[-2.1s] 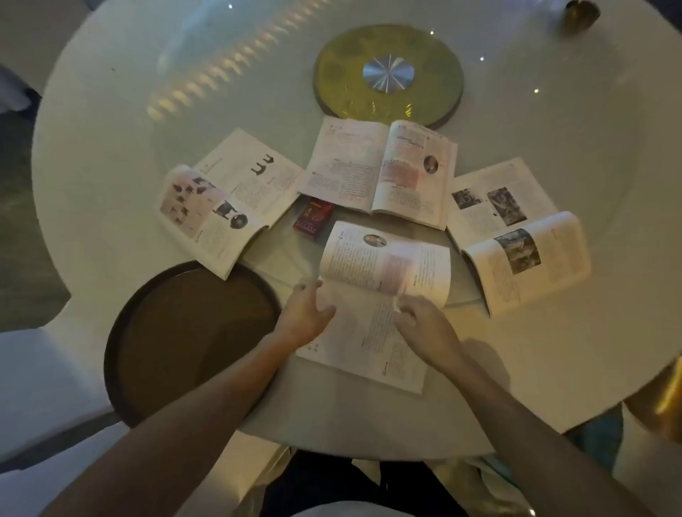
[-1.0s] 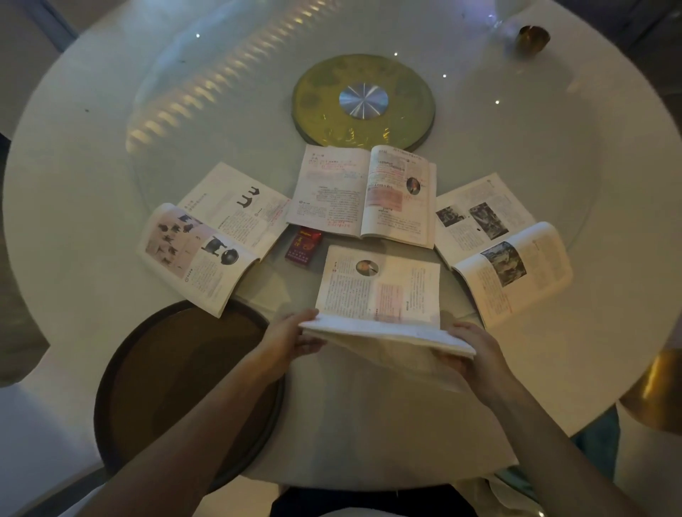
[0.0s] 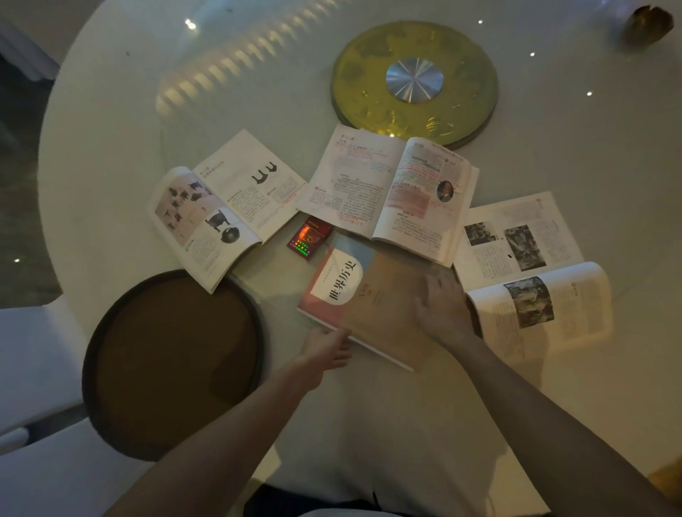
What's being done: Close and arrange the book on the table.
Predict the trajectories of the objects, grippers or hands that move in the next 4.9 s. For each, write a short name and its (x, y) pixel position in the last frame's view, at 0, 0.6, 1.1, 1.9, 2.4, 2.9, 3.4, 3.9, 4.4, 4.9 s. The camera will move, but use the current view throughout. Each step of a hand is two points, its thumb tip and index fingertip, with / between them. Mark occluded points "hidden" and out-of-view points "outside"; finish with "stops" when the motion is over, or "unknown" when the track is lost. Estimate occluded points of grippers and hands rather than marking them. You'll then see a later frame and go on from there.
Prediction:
tan World History textbook: (378, 302) (365, 331) (364, 332) (356, 327) (356, 327) (356, 327) (356, 327) (356, 327) (356, 327) hidden
red and gold Chinese History textbook: (530, 275) (530, 275) (530, 275) (521, 283) (535, 289) (501, 253) (511, 275) (528, 278) (479, 252) (367, 311)
left hand: (351, 328)/(349, 340) (325, 332)/(318, 327) (352, 334)/(338, 313) (497, 328)/(486, 334) (487, 313)/(496, 318) (466, 279)/(468, 285) (470, 295)/(455, 293) (490, 320)/(480, 294) (415, 290)/(429, 270) (326, 332)/(331, 312)
right hand: (419, 301)/(430, 279) (413, 362)/(417, 363) (417, 374)/(417, 380) (597, 317)/(608, 309) (632, 310)/(630, 304) (579, 245)/(570, 244) (584, 282)/(584, 290) (618, 283)/(617, 260) (547, 236)/(574, 227) (412, 328)/(403, 332)

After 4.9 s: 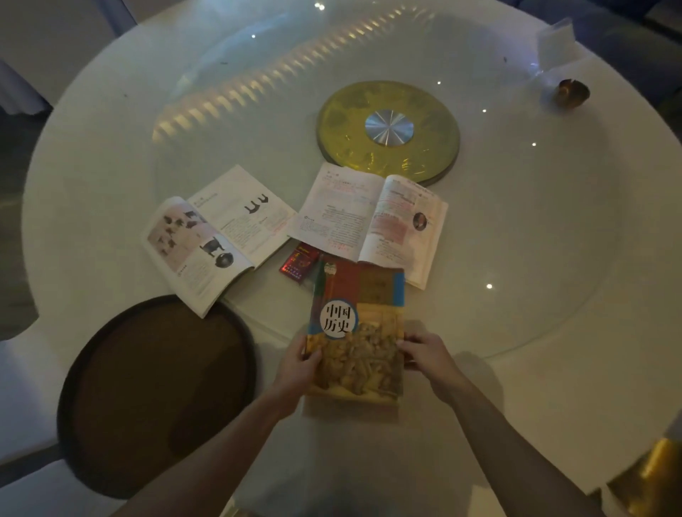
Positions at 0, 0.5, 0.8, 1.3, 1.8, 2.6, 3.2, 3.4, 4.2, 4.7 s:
red and gold Chinese History textbook: (357, 330) (358, 351) (356, 356) (356, 369) stops
World History textbook with ship cover: (371, 222) (371, 222) (371, 222) (373, 220) (368, 217) (353, 216) (376, 233) (380, 239) (343, 275) (347, 333)
left hand: (320, 350)/(324, 331) (314, 370)/(311, 362) (311, 342)/(305, 351) (316, 228)/(300, 225) (309, 224)/(311, 226) (339, 230)/(340, 230) (349, 240)/(340, 252) (345, 275)/(335, 234) (329, 288)/(344, 281) (343, 369)/(345, 399)
right hand: (401, 343)/(393, 348) (396, 362)/(393, 362) (399, 342)/(400, 348) (418, 253)/(421, 263) (407, 243)/(404, 247) (367, 233)/(362, 253) (405, 234)/(408, 224) (413, 225)/(410, 220) (395, 323)/(389, 328) (403, 335)/(398, 317)

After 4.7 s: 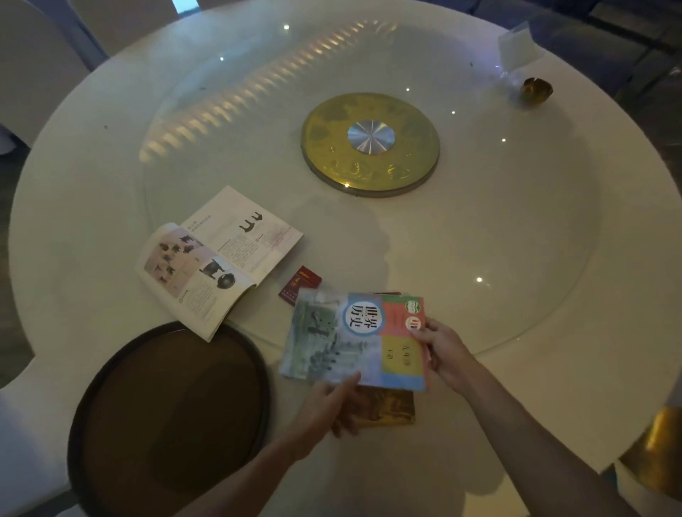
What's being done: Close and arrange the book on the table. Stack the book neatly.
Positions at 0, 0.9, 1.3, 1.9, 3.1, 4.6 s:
World History textbook with ship cover: (356, 339) (370, 358) (369, 365) (378, 347) (375, 319) (375, 319)
Chinese History textbook with horses cover: (216, 257) (216, 257) (216, 257) (216, 257) (221, 255) (249, 250)
left hand: (358, 375)/(363, 404) (335, 353)/(323, 341) (335, 382)/(329, 382) (340, 349)/(334, 352) (210, 266)/(187, 270) (208, 259)/(207, 256)
right hand: (410, 335)/(403, 318) (417, 312)/(419, 313) (403, 346)/(404, 327) (411, 335)/(409, 336) (292, 239)/(301, 229) (276, 256)/(270, 244)

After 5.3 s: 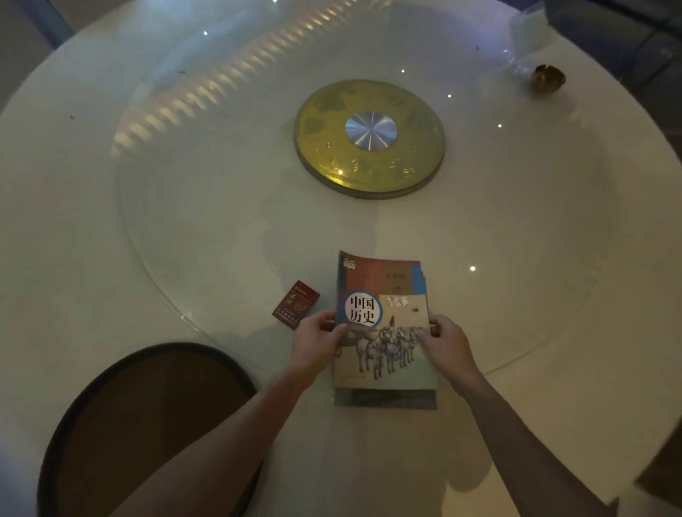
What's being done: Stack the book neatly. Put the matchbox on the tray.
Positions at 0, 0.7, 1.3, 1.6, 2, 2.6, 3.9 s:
small red matchbox: (295, 304) (295, 304) (295, 304) (295, 304) (295, 304) (295, 304) (190, 374)
left hand: (344, 325)/(343, 317) (346, 344)/(347, 337) (362, 308)/(355, 289) (388, 274)/(381, 262) (387, 273)/(381, 272) (377, 266)/(371, 245) (167, 383)/(170, 372)
right hand: (420, 331)/(416, 324) (423, 348)/(419, 348) (428, 377)/(425, 387) (386, 447)/(384, 445) (390, 443)/(381, 437) (375, 398)/(384, 413) (207, 366)/(216, 360)

